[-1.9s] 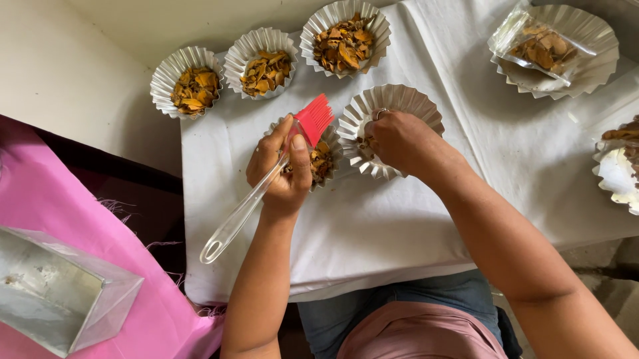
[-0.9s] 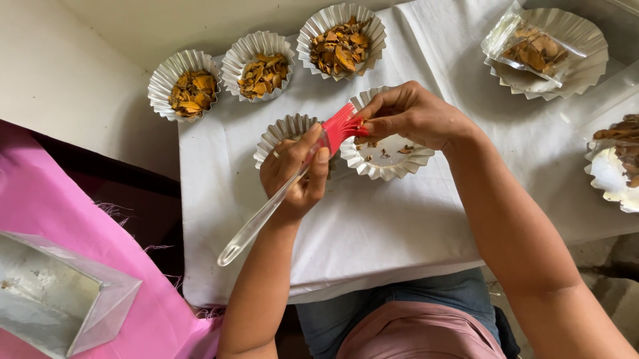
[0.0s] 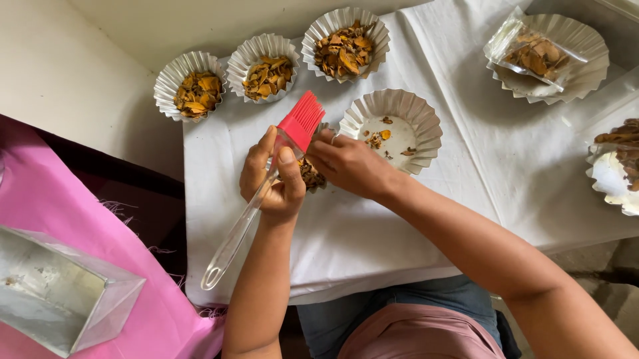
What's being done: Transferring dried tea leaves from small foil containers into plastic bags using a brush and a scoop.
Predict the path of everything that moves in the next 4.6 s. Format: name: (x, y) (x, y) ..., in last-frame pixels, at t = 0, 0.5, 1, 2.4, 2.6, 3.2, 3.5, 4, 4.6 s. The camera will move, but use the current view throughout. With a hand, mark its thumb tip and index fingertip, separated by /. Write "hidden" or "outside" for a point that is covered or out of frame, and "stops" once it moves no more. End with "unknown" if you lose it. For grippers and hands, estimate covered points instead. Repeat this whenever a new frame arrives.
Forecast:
red silicone brush with clear handle: (268, 182) (267, 180) (267, 181) (269, 175) (270, 175) (271, 175) (270, 175) (304, 186) (265, 183)
left hand: (283, 150)/(270, 128) (285, 146)/(274, 126) (287, 145)/(277, 126) (288, 143)/(279, 122) (289, 142)/(280, 123) (292, 142)/(283, 124) (290, 143)/(283, 123) (334, 161)/(329, 138) (287, 156)/(279, 131)
right hand: (311, 159)/(307, 158) (307, 168)/(311, 163) (363, 136)/(375, 121) (366, 156)/(364, 136) (367, 146)/(365, 140) (370, 143)/(374, 143) (369, 135)/(368, 133) (372, 127)/(368, 120) (347, 140)/(342, 133)

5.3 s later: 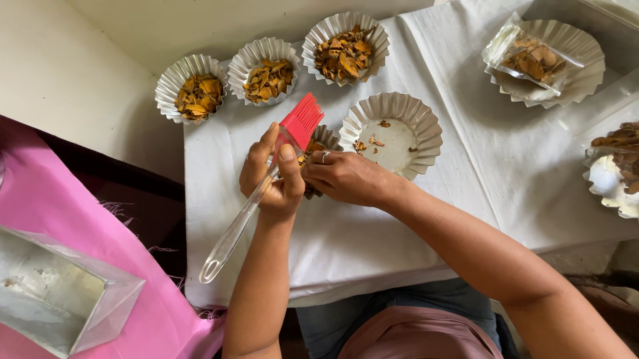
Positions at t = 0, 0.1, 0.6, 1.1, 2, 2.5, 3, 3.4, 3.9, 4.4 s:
left hand: (283, 148)/(273, 125) (283, 147)/(274, 126) (283, 148)/(273, 126) (283, 147)/(273, 126) (284, 147)/(275, 127) (290, 145)/(284, 122) (302, 145)/(294, 125) stops
right hand: (309, 180)/(305, 176) (308, 180)/(307, 178) (374, 146)/(374, 135) (380, 159)/(383, 159) (369, 153)/(369, 151) (394, 123)/(395, 123) (369, 142)/(369, 139) (379, 139)/(374, 132) (372, 141)/(370, 138) (378, 138)/(369, 136)

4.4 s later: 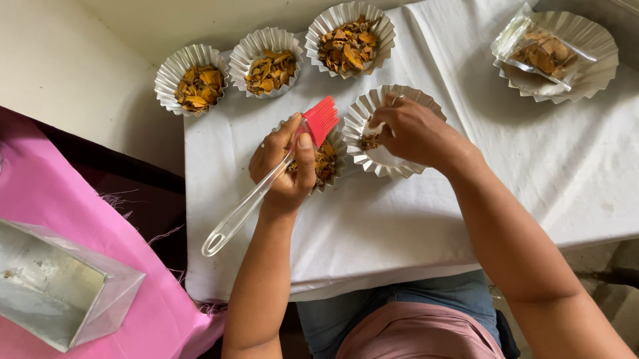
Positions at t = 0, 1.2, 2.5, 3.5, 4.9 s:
red silicone brush with clear handle: (278, 171) (276, 169) (277, 169) (289, 154) (251, 151)
left hand: (302, 137)/(297, 117) (301, 134)/(297, 116) (304, 134)/(298, 116) (323, 141)/(327, 116) (273, 126)/(268, 108)
right hand: (381, 132)/(372, 129) (375, 148)/(370, 139) (367, 145)/(371, 143) (375, 119)/(371, 112) (382, 148)/(374, 137)

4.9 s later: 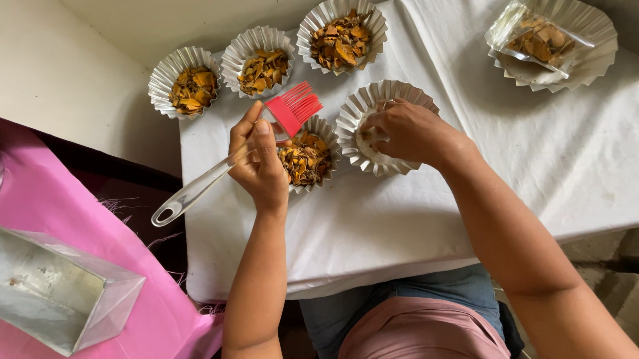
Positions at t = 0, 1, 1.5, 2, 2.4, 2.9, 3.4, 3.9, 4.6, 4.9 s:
red silicone brush with clear handle: (243, 153) (246, 153) (279, 157) (231, 153) (231, 150) (235, 138) (213, 134) (172, 146) (181, 136) (204, 115)
left hand: (263, 127)/(259, 108) (267, 125)/(263, 106) (318, 141)/(319, 116) (244, 129)/(240, 106) (247, 124)/(240, 105) (245, 111)/(234, 89) (216, 105)/(201, 86) (177, 113)/(162, 94) (176, 133)/(170, 110) (209, 119)/(176, 92)
right hand: (377, 144)/(369, 133) (370, 130)/(369, 125) (370, 111)/(366, 108) (317, 153)/(313, 142) (359, 93)/(363, 92) (373, 93)/(360, 84) (366, 102)/(357, 84) (365, 104)/(360, 94) stops

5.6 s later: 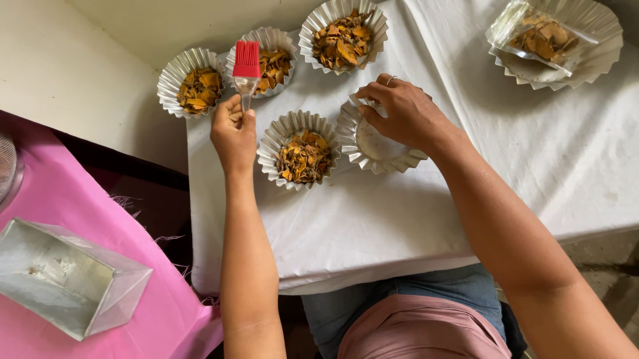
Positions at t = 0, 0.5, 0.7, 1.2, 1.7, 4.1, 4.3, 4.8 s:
large fluted foil cup: (385, 128) (385, 128) (385, 128) (385, 128) (385, 127) (628, 122) stops
small clear plastic zip bag: hidden hidden hidden hidden hidden outside (461, 69) (369, 113)
left hand: (249, 112)/(237, 97) (250, 110)/(239, 95) (252, 110)/(237, 93) (238, 108)/(226, 93) (262, 127)/(262, 129) (278, 124)/(274, 123) (291, 121)/(279, 104) (313, 142)/(316, 147)
right hand: (364, 110)/(361, 98) (363, 110)/(360, 98) (363, 111)/(359, 100) (363, 107)/(359, 96) (390, 91)/(391, 75) outside/(580, 2) (488, 45)/(474, 48) (412, 85)/(418, 84)

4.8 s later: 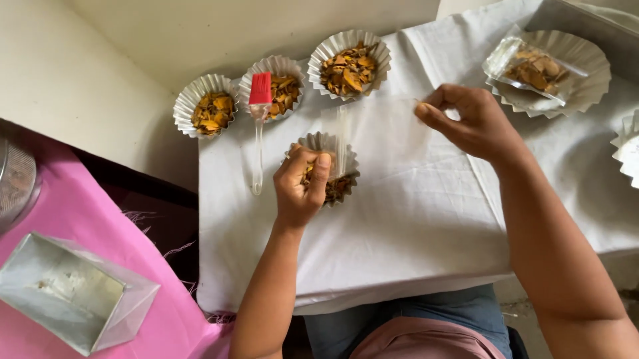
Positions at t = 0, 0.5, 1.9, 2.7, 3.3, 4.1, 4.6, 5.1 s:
small fluted foil cup of dried leaves: (321, 170) (321, 170) (322, 166) (349, 166) stops
small clear plastic zip bag: (377, 135) (387, 153) (407, 137) (411, 146) (404, 149) (402, 150) (400, 153) (393, 158)
pinch of dried orange leaves: hidden hidden hidden hidden hidden (348, 173) (340, 155) (351, 155)
left hand: (325, 159)/(327, 164) (354, 180)/(352, 169) (318, 184)/(322, 149) (348, 183)/(348, 148) (355, 190)/(352, 163) (353, 183)/(356, 165) (345, 163)/(341, 146) (364, 164)/(359, 139)
right hand: (419, 110)/(424, 109) (350, 192)/(376, 112) (381, 169)/(380, 102) (394, 179)/(381, 113) (389, 188)/(384, 118) (385, 192)/(382, 120) (384, 193)/(378, 119) (379, 201)/(372, 123)

